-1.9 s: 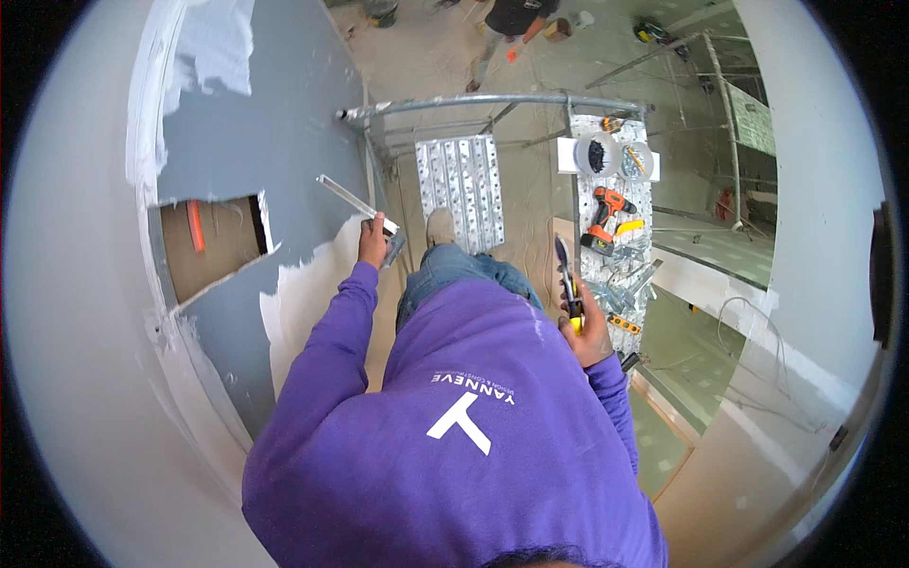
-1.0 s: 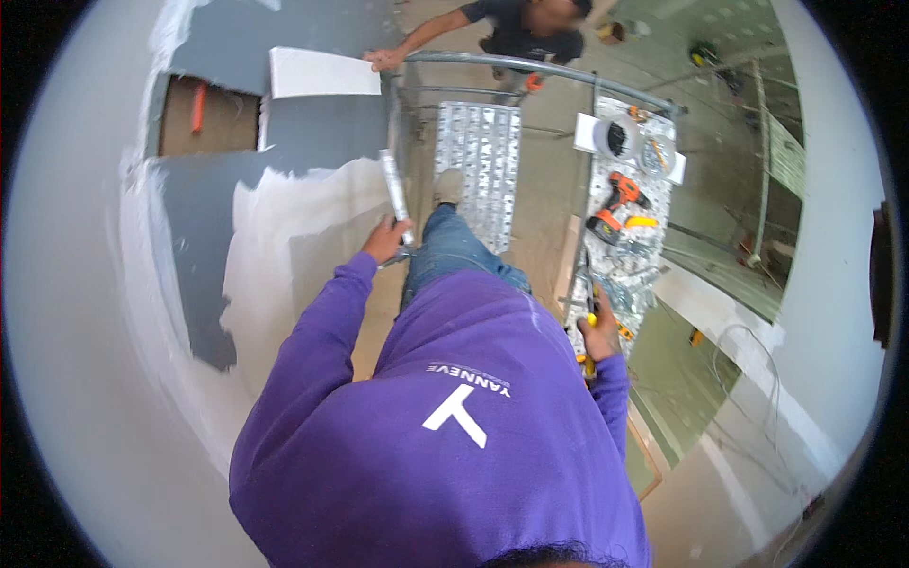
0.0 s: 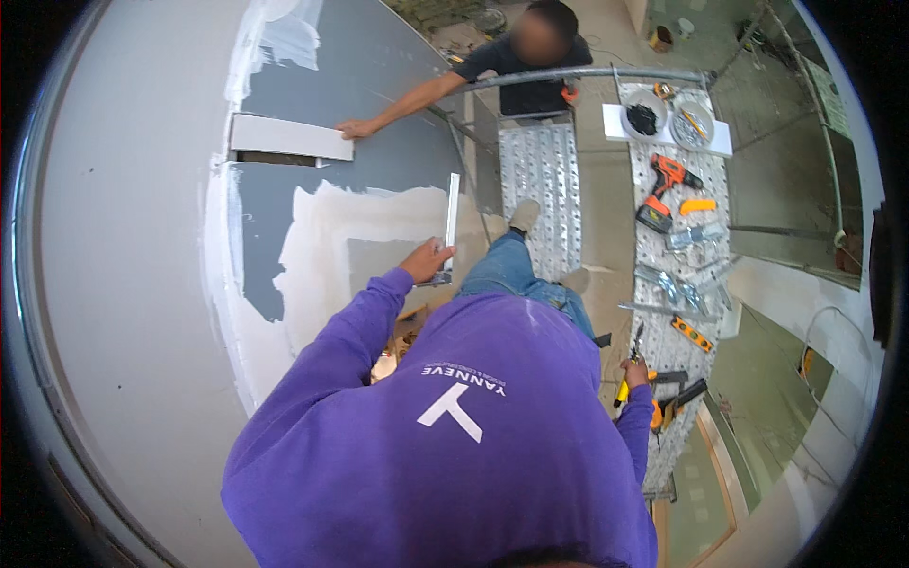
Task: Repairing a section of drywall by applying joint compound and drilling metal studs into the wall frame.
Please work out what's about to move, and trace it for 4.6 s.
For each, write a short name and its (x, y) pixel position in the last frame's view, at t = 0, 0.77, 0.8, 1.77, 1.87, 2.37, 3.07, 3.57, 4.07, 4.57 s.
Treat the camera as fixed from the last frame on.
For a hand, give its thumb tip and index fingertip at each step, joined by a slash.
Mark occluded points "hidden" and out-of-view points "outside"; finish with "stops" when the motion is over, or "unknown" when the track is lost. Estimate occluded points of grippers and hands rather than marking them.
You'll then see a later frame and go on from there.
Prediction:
short metal stud piece: (452, 222) (430, 254) (431, 252) (465, 237) (459, 239) (410, 220) (407, 209) (442, 185) (480, 194) (564, 201)
yellow-handled tin snips: (631, 369) (655, 350) (658, 350) (672, 318) stops
left hand: (449, 250)/(436, 254) (430, 282)/(416, 288) (430, 283)/(416, 289) (465, 269)/(451, 273) (465, 267)/(454, 271) (425, 242)/(422, 247) (419, 231)/(424, 234) (454, 223)/(466, 210) (484, 221)/(486, 217) (554, 214)/(557, 207)
right hand: (622, 361)/(630, 352) (660, 333)/(675, 341) (663, 333)/(674, 344) (634, 324)/(636, 321) (627, 328)/(632, 322) (655, 293)/(663, 287) (617, 313)/(628, 311) (602, 333)/(613, 331) (583, 356)/(595, 356) (571, 389)/(573, 392)

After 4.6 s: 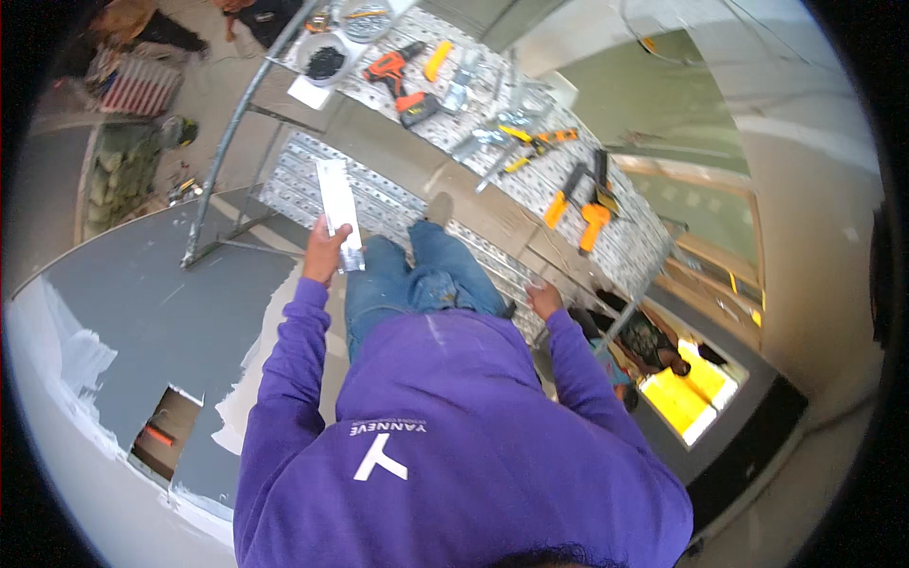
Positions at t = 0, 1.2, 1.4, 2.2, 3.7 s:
short metal stud piece: (339, 212) (415, 80) stops
left hand: (348, 225)/(344, 217) (333, 51)/(329, 51) (320, 61)/(313, 62) (307, 71)/(303, 73) (450, 223)/(454, 226)
right hand: (528, 287)/(532, 284) (463, 271)/(466, 269) (460, 263)/(463, 262) (438, 245)/(446, 247) (625, 225)/(622, 227)

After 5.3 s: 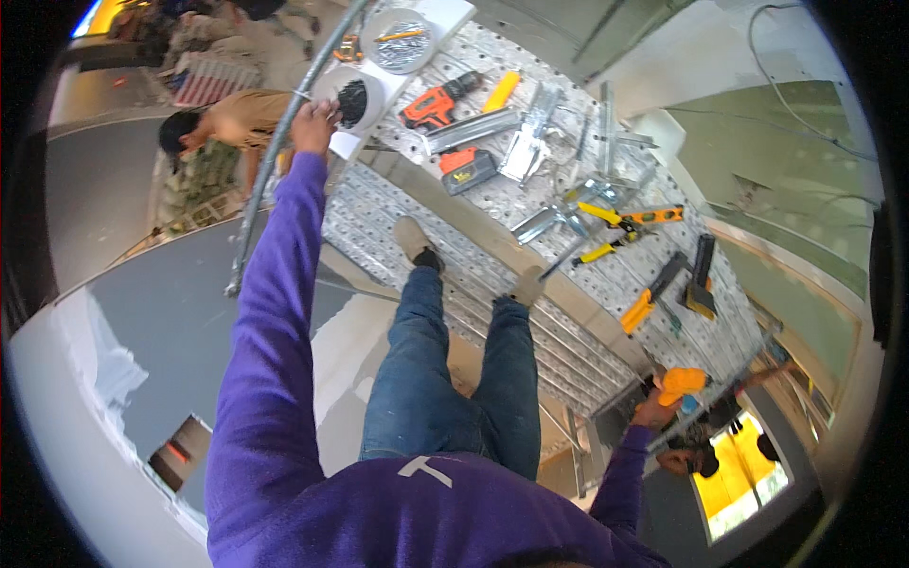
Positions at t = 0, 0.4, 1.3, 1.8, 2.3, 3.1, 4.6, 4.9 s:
short metal stud piece: (472, 129) (472, 129) (472, 129) (481, 120) (449, 97) (186, 449) hidden (228, 431)
yellow cordless drill with long bit: (680, 385) (489, 333) (472, 314) (608, 334) (595, 375) (194, 426) (78, 356) (79, 370)
black drywall screw: hidden hidden (371, 176) (509, 118) (498, 158) (135, 320) (90, 322) (94, 326)
left hand: (320, 107)/(324, 107) (358, 199)/(371, 203) (357, 165)/(368, 168) (474, 124)/(467, 107) (434, 131)/(423, 115) (189, 449)/(186, 444) (219, 438)/(218, 434) (233, 442)/(234, 440)
right hand: (660, 383)/(674, 384) (481, 368)/(492, 334) (459, 339)/(463, 315) (565, 356)/(581, 326) (560, 372)/(575, 338) (216, 461)/(207, 410) (102, 393)/(95, 350) (105, 402)/(94, 356)

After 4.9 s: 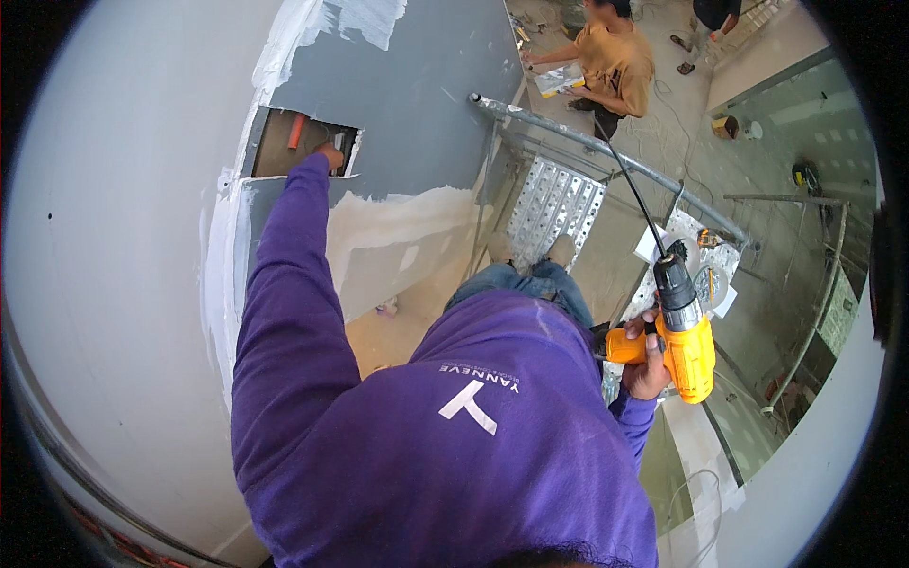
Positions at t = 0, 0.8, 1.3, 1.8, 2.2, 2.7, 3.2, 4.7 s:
yellow cordless drill with long bit: (683, 345) (676, 350) (678, 357) (679, 343) (671, 328) (669, 336) stops
black drywall screw: (615, 132) (599, 146) (597, 147) (578, 146) (566, 117) (566, 121) (588, 137) (586, 133)
left hand: (337, 161)/(332, 155) (346, 148)/(338, 139) (352, 143)/(341, 136) (351, 147)/(341, 142) (356, 147)/(343, 144) (350, 151)/(343, 149) (356, 140)/(342, 144) (350, 149)/(325, 147)
right hand: (650, 336)/(669, 307) (641, 342)/(655, 314) (647, 347)/(658, 319) (646, 342)/(656, 313) (636, 324)/(646, 295) (633, 330)/(644, 298) (639, 335)/(648, 311) (637, 336)/(650, 307)

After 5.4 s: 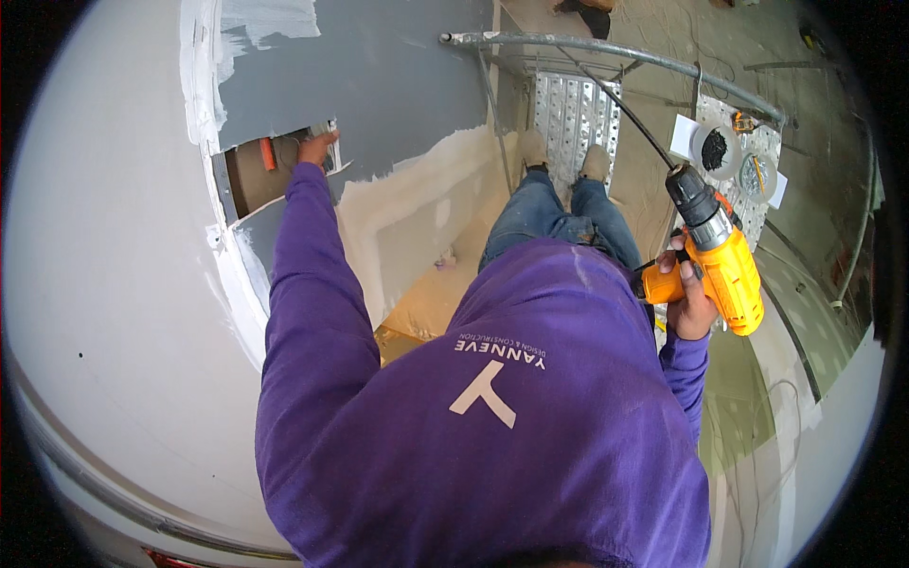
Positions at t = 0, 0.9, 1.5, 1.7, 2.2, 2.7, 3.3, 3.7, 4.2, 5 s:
short metal stud piece: (325, 135) (324, 140) (325, 141) (327, 139) (326, 134) (334, 123) (345, 110) (351, 103) (347, 124) (333, 140)
yellow cordless drill with long bit: (723, 270) (721, 257) (722, 256) (722, 256) (729, 251) (737, 242) (724, 252) (720, 263) (692, 218) (471, 134)
black drywall screw: (561, 50) (556, 59) (549, 59) (549, 57) hidden hidden hidden hidden hidden (340, 120)
left hand: (334, 134)/(328, 134) (343, 143)/(315, 144) (340, 143)/(314, 147) (341, 142)/(318, 147) (333, 138)/(310, 146) (336, 124)/(330, 125) (333, 125)/(339, 121) (359, 121)/(339, 114) (355, 129)/(332, 129) (350, 138)/(332, 140)
right hand: (684, 267)/(692, 230) (686, 259)/(690, 228) (683, 260)/(689, 224) (683, 260)/(689, 224) (693, 253)/(697, 219) (693, 245)/(704, 203) (678, 261)/(692, 211) (678, 268)/(686, 229) (651, 236)/(652, 198) (461, 160)/(452, 144)

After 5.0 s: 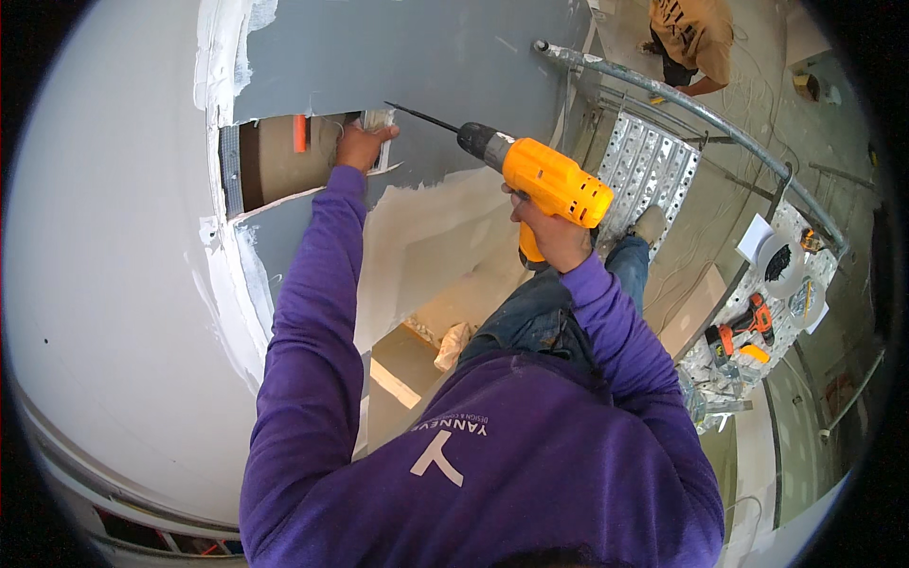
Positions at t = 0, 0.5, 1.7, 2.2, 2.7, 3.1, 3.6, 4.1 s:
short metal stud piece: (376, 124) (379, 118) (392, 104) (390, 107) (388, 109) (380, 117) hidden hidden
yellow cordless drill with long bit: (544, 176) (544, 162) (520, 160) (516, 161) (502, 170) (495, 194) (635, 344) (594, 420)
left hand: (397, 128)/(376, 123) (401, 125)/(379, 121) (401, 127)/(382, 128) (400, 128)/(380, 130) (400, 128)/(383, 127) (400, 132)/(379, 130) (532, 268)/(546, 237) (679, 245)/(681, 235)
right hand: (522, 204)/(517, 180) (516, 189)/(513, 170) (494, 181)/(490, 161) (499, 191)/(498, 160) (500, 192)/(496, 151) (498, 205)/(496, 159) (626, 366)/(650, 346) (583, 429)/(605, 423)

